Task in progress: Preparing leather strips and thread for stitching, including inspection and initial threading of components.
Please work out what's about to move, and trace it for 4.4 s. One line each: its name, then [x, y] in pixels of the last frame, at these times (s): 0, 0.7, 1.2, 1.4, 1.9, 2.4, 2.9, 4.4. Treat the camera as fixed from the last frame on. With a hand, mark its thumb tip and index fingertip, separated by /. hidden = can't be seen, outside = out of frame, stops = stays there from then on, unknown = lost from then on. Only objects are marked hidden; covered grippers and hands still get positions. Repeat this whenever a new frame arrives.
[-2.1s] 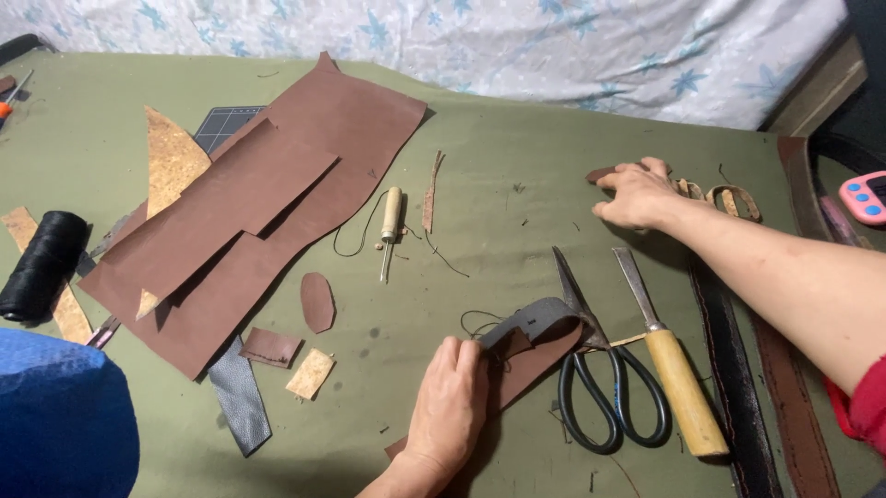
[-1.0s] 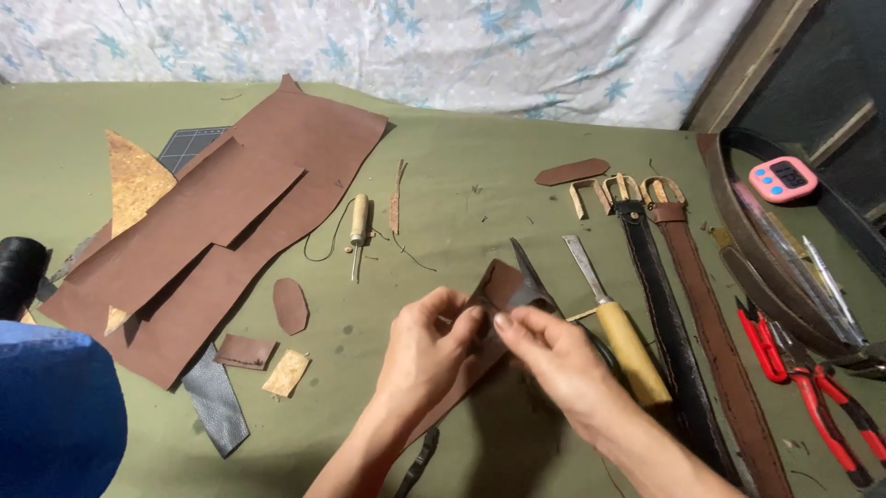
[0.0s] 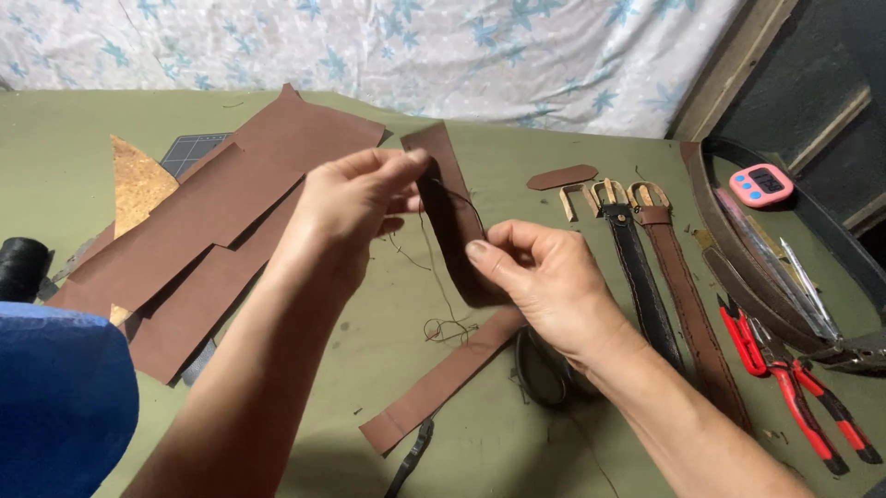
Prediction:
long brown leather strip: [471, 277] [470, 248] [456, 240] [425, 284] [410, 294] [454, 284] [452, 287] [469, 275]
black stitching thread: [446, 318] [449, 273] [445, 290] [474, 249] [479, 268] [408, 303] [421, 319] [421, 312]
left hand: [424, 156]/[423, 175] [419, 120]/[437, 132] [457, 193]/[455, 200] [439, 186]/[440, 196] [430, 207]/[429, 220] [427, 202]/[413, 207] [461, 214]/[457, 206] [440, 216]/[449, 226]
right hand: [471, 249]/[474, 261] [510, 147]/[500, 154] [472, 142]/[472, 153] [490, 151]/[483, 152] [483, 171]/[485, 191] [482, 184]/[475, 207] [478, 195]/[472, 224] [476, 196]/[474, 236]

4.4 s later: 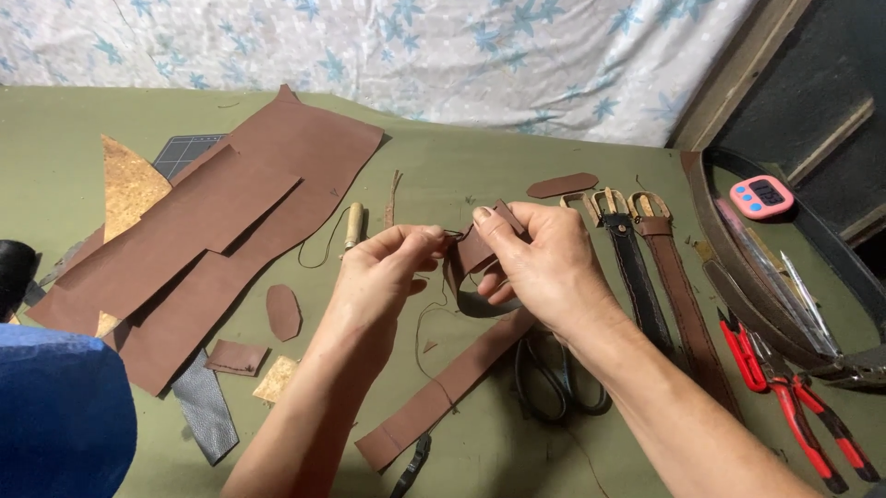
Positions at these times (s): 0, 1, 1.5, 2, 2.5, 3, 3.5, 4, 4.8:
long brown leather strip: [471, 293] [473, 300] [476, 304] [470, 299] [469, 299] [469, 302] [470, 312] stops
black stitching thread: [419, 329] [454, 238] [419, 348] [419, 347] [423, 333] stops
left hand: [442, 233]/[450, 242] [446, 248]/[439, 244] [440, 243]/[438, 234] [454, 253]/[452, 243] [455, 240]/[443, 242] [453, 241]/[445, 238] [466, 248]/[462, 252] [474, 248]/[467, 254] [471, 261]/[466, 260]
right hand: [479, 212]/[476, 252] [477, 217]/[475, 248] [484, 219]/[477, 249] [487, 223]/[478, 250] [486, 220]/[479, 249] [484, 223]/[477, 254] [478, 240]/[464, 244] [473, 250]/[470, 252] [476, 252]/[471, 252]

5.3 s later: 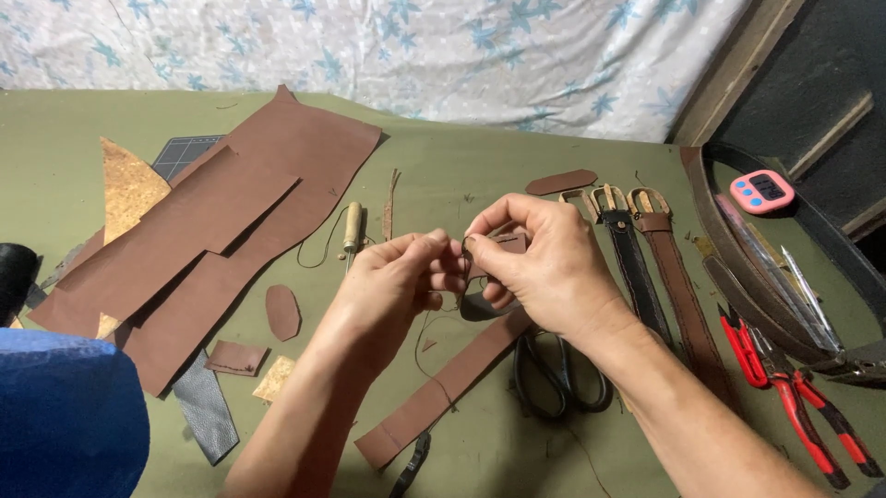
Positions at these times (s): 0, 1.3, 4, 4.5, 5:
long brown leather strip: [476, 304] [472, 303] [500, 324] stops
black stitching thread: [419, 339] [420, 344] [401, 306] stops
left hand: [444, 239]/[460, 253] [441, 247]/[441, 257] unknown
right hand: [468, 242]/[470, 243] [475, 251]/[465, 254] [529, 304]/[526, 304] stops

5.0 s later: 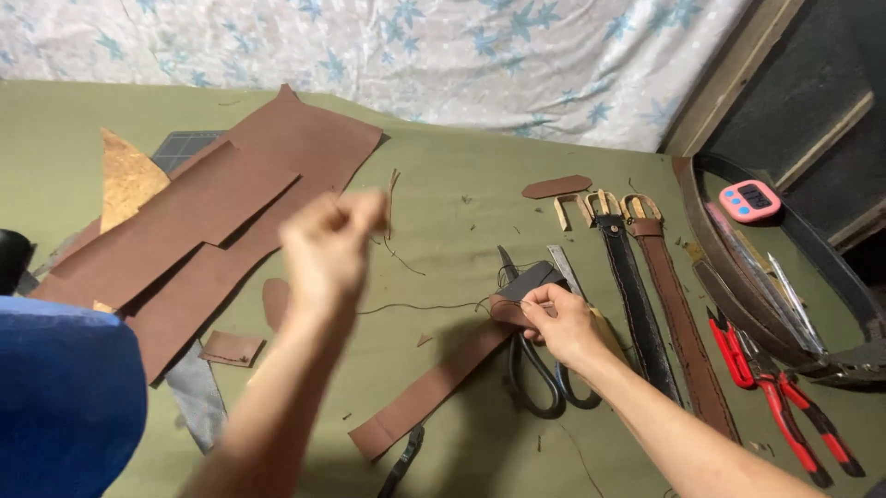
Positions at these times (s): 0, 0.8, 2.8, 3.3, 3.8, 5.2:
long brown leather strip: [496, 329] [495, 331] [488, 321] [489, 318] [496, 308] [479, 310]
black stitching thread: [408, 307] [370, 312] [379, 306] [364, 313] [348, 314] [424, 347]
left hand: [385, 187]/[385, 205] [489, 327]/[487, 324] [468, 316]/[465, 317] [465, 302]/[462, 302] [490, 264]/[490, 262] [458, 284]/[468, 288]
right hand: [526, 307]/[523, 306] [503, 309]/[500, 308] unknown

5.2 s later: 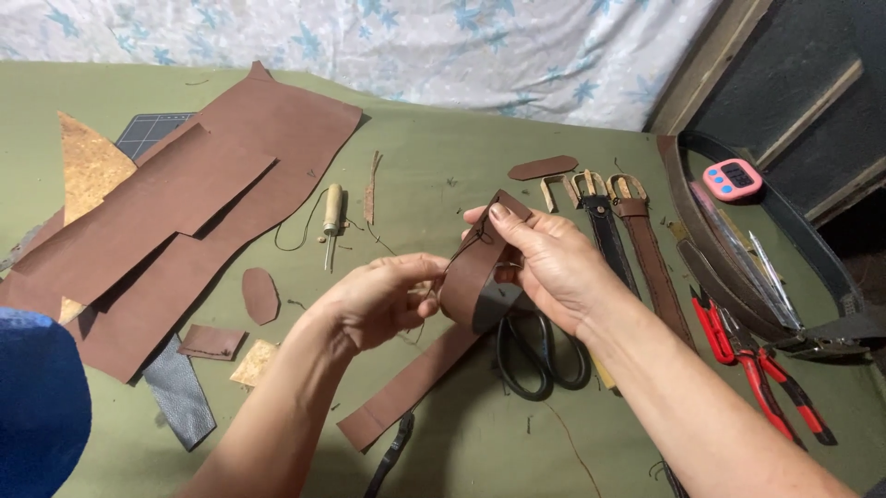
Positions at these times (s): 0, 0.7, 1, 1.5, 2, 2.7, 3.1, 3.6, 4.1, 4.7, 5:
long brown leather strip: [468, 293] [486, 273] [487, 273] [482, 277] [469, 297] [461, 293] [461, 304] [464, 302] [464, 292] [481, 280] [479, 275]
black stitching thread: [413, 332] [449, 303] [450, 294] [446, 308] [439, 318] [435, 322] [429, 324] [311, 308] [334, 315] [335, 314] [443, 314]
left hand: [446, 267]/[456, 271] [453, 270]/[447, 270] [429, 275]/[431, 281] [449, 267]/[440, 250] [480, 262]/[479, 262] [470, 260]/[469, 261] [456, 267]/[467, 264] [451, 275]/[466, 268] [466, 255]/[470, 256] [461, 262]/[454, 267] [451, 267]/[450, 257]
right hand: [488, 204]/[468, 213] [506, 206]/[505, 229] [508, 203]/[507, 224] [498, 210]/[477, 226] [467, 240]/[470, 248] [475, 227]/[474, 238] [482, 226]/[483, 234] [474, 225]/[473, 232] [487, 206]/[483, 215] stops

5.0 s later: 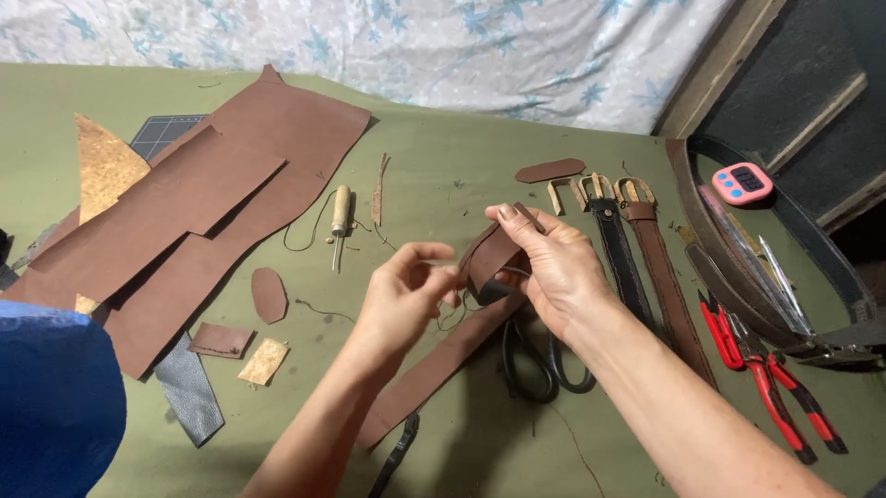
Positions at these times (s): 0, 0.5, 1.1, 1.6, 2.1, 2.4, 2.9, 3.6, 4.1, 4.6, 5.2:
long brown leather strip: [485, 277] [470, 286] [340, 246] [365, 307] [405, 294] [391, 284] [350, 247] [343, 306] [316, 310] stops
black stitching thread: [448, 315] [442, 318] hidden hidden hidden hidden [374, 293] [374, 293] hidden hidden hidden
left hand: [457, 269]/[456, 259] [470, 256]/[468, 256] [246, 35]/[245, 57] [470, 268]/[464, 270] [395, 309]/[396, 290] [382, 288]/[377, 294] [297, 210]/[298, 243] [228, 247]/[215, 242] [461, 284]/[466, 281] [462, 284]/[466, 279] [468, 287]/[467, 284]
right hand: [500, 207]/[494, 214] [502, 213]/[494, 224] [514, 313]/[510, 311] [492, 242]/[490, 248] [503, 249]/[502, 252] [522, 232]/[523, 236] [547, 237]/[539, 233] [502, 270]/[495, 269] [485, 277]/[489, 277] [482, 274]/[488, 277] [484, 267]/[490, 277]

